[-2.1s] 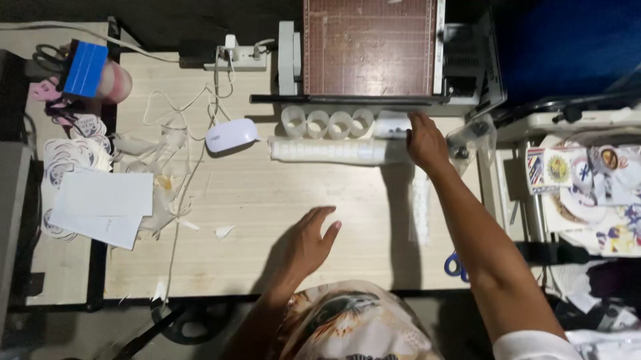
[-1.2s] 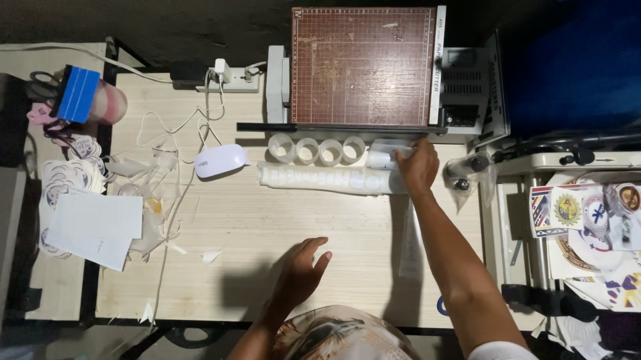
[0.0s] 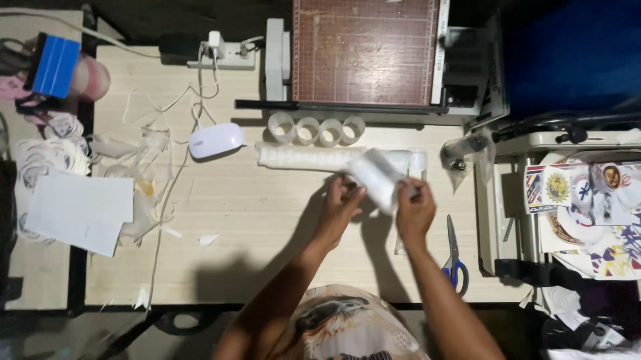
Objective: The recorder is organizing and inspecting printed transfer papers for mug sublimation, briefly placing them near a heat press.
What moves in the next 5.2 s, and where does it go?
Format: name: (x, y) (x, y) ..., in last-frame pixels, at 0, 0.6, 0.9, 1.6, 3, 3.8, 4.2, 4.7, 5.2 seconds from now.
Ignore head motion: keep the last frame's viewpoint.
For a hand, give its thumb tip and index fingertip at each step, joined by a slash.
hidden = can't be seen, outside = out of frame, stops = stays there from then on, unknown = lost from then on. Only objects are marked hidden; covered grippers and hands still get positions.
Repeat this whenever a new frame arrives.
stack of small white transfer sheets: (377, 180) (338, 208) (337, 213) (337, 215) (343, 233) (265, 253) (191, 258) (181, 253) (177, 261)
left hand: (361, 190)/(347, 177) (330, 213)/(330, 200) (334, 219)/(331, 206) (329, 212)/(330, 210) (324, 214)/(342, 218) (251, 240)/(257, 240) (185, 256)/(189, 248) (178, 262)/(176, 247) (170, 271)/(173, 253)
right hand: (402, 184)/(405, 181) (346, 217)/(345, 198) (340, 219)/(340, 205) (349, 208)/(342, 212) (357, 207)/(343, 221) (271, 229)/(273, 228) (203, 256)/(212, 252) (192, 250)/(198, 245) (192, 255)/(194, 250)

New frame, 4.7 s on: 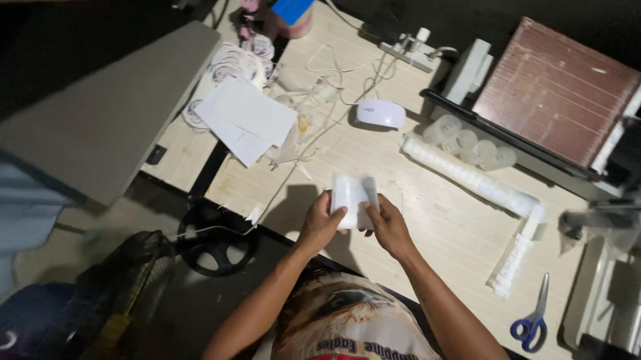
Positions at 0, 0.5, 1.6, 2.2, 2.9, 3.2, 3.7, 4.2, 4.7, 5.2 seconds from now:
stack of small white transfer sheets: (355, 201) (347, 206) (428, 233) (355, 195) (307, 158) (220, 95) (178, 34) (219, 37) stops
curled white lettering decal strip: (503, 159) (503, 159) (503, 159) (503, 159) (503, 159) (503, 159) (503, 159) (503, 159) (525, 160) (494, 202)
left hand: (345, 207)/(342, 194) (333, 211)/(336, 198) (399, 227)/(403, 214) (339, 199)/(341, 191) (301, 171)/(298, 164) (223, 112)/(219, 107) (165, 40)/(155, 42) (225, 95)/(209, 83) (430, 206)/(433, 195) (486, 195)/(488, 198)
right hand: (365, 203)/(360, 202) (361, 207)/(354, 205) (429, 233)/(422, 220) (372, 191)/(367, 196) (332, 164)/(334, 156) (337, 173)/(335, 170) (362, 181)/(357, 183) (469, 209)/(471, 201) (529, 168)/(533, 165) (515, 203)/(508, 198)

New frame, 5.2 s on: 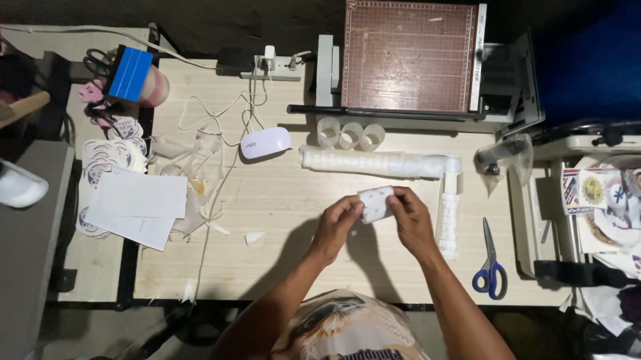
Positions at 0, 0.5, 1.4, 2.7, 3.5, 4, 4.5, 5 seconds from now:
curled white lettering decal strip: (376, 203) (351, 204) (295, 213) (306, 193) (326, 253) (316, 264) (312, 254) (320, 240)
curled white lettering decal strip: (372, 137) (372, 137) (372, 137) (359, 196) (344, 199) (341, 202) (333, 214) (334, 205)
left hand: (359, 206)/(366, 204) (337, 200)/(338, 180) (252, 180)/(264, 163) (330, 198)/(310, 172) (332, 202)/(331, 190) (343, 213)/(331, 196) (309, 192)/(313, 186) (290, 192)/(310, 185)
right hand: (391, 198)/(385, 194) (350, 218)/(352, 186) (334, 242)/(334, 236) (372, 189)/(373, 194) (355, 213)/(357, 204) (357, 208)/(357, 177) (362, 230)/(345, 208) (369, 220)/(346, 203)

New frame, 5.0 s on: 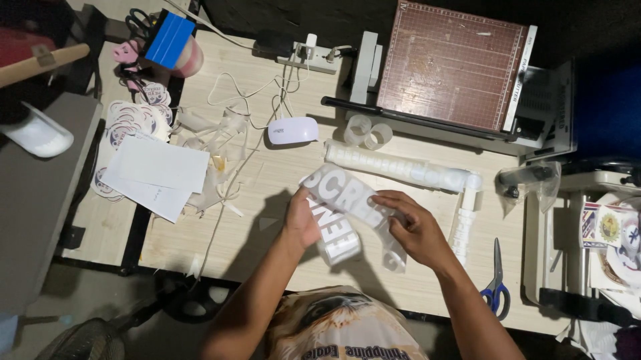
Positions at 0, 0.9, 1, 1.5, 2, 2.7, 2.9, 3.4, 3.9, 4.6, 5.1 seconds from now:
curled white lettering decal strip: (335, 235) (334, 210) (334, 209) (341, 221) (355, 260) (312, 200) (326, 214) (303, 204) (303, 200) (302, 209) (294, 207)
curled white lettering decal strip: (356, 203) (337, 196) (335, 200) (337, 211) (347, 211) (312, 200) (325, 214) (302, 204) (302, 200) (301, 210) (294, 207)
left hand: (313, 184)/(334, 179) (330, 194)/(336, 191) (323, 188)/(338, 177) (320, 181)/(342, 177) (344, 194)/(358, 192) (287, 160)/(308, 156) (314, 182)/(333, 178) (264, 156)/(281, 150) (259, 165)/(230, 143) (250, 164)/(241, 148) (262, 174)/(273, 159)
right hand: (392, 223)/(373, 203) (355, 232)/(352, 225) (359, 236)/(351, 227) (351, 220)/(361, 195) (352, 180)/(359, 181) (337, 268)/(336, 244) (333, 220)/(350, 171) (345, 232)/(345, 221) (368, 226)/(370, 214) (362, 239)/(355, 220) (349, 238)/(341, 230)

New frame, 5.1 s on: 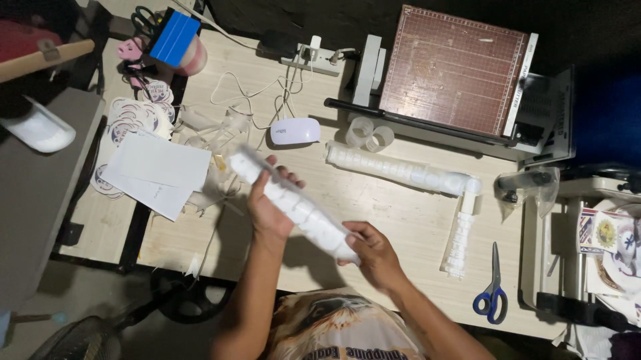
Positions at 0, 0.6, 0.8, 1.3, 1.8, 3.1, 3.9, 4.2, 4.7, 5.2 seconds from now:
curled white lettering decal strip: (295, 206) (288, 214) (303, 204) (335, 211) (349, 225) (303, 193) (311, 201) (300, 202) (280, 219) (305, 210)
curled white lettering decal strip: (295, 206) (288, 214) (303, 204) (335, 211) (349, 225) (303, 193) (311, 201) (300, 202) (280, 219) (305, 210)
curled white lettering decal strip: (380, 139) (396, 145) (388, 162) (393, 179) (344, 197) (302, 195) (311, 202) (300, 202) (277, 218) (303, 209)
curled white lettering decal strip: (359, 132) (359, 132) (359, 132) (359, 132) (359, 132) (359, 132) (359, 132) (359, 132) (353, 134) (366, 165)
left hand: (265, 172)/(275, 158) (282, 179)/(289, 173) (306, 177)/(308, 170) (327, 171)/(343, 171) (337, 185)/(363, 184) (270, 155)/(283, 146) (256, 155)/(243, 132) (246, 155)/(265, 136) (259, 173)/(264, 148) (302, 171)/(306, 156)
right hand: (349, 239)/(341, 230) (393, 159)/(391, 150) (396, 166)/(401, 152) (398, 203)/(386, 171) (355, 221)/(334, 206) (346, 237)/(347, 229) (352, 242)/(348, 214) (344, 241)/(337, 237) (351, 161)/(349, 144) (383, 166)/(391, 148)

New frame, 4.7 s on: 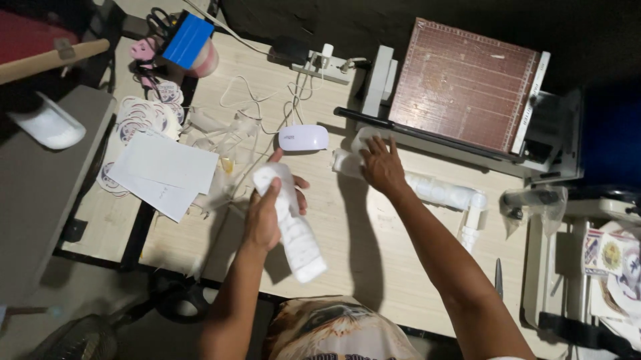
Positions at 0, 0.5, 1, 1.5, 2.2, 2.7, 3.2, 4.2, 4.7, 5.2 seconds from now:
curled white lettering decal strip: (291, 222) (316, 214) (334, 222) (326, 253) (331, 209) (350, 250) (360, 257) (323, 239) (278, 221) (241, 235)
curled white lettering decal strip: (291, 222) (316, 214) (334, 222) (326, 253) (331, 209) (350, 250) (360, 257) (323, 239) (278, 221) (241, 235)
curled white lettering decal strip: (291, 222) (316, 214) (334, 222) (326, 253) (331, 209) (350, 250) (360, 257) (323, 239) (278, 221) (241, 235)
curled white lettering decal strip: (368, 141) (381, 174) (389, 199) (388, 219) (359, 218) (364, 210) (360, 210) (323, 258) (266, 242) (219, 258)
left hand: (274, 176)/(279, 151) (315, 175)/(318, 161) (346, 184)/(347, 180) (373, 223)/(371, 190) (341, 176)/(346, 175) (346, 202)/(347, 190) (353, 206)/(362, 196) (311, 202)/(337, 201) (203, 199)/(218, 180) (182, 207)/(190, 201)
right hand: (361, 167)/(360, 150) (394, 174)/(404, 156) (408, 185)/(413, 165) (395, 193)/(392, 172) (381, 257)/(381, 218) (364, 228)/(373, 214) (366, 226)/(360, 206) (334, 262)/(334, 252) (340, 237)/(341, 236) (305, 250)/(287, 240)

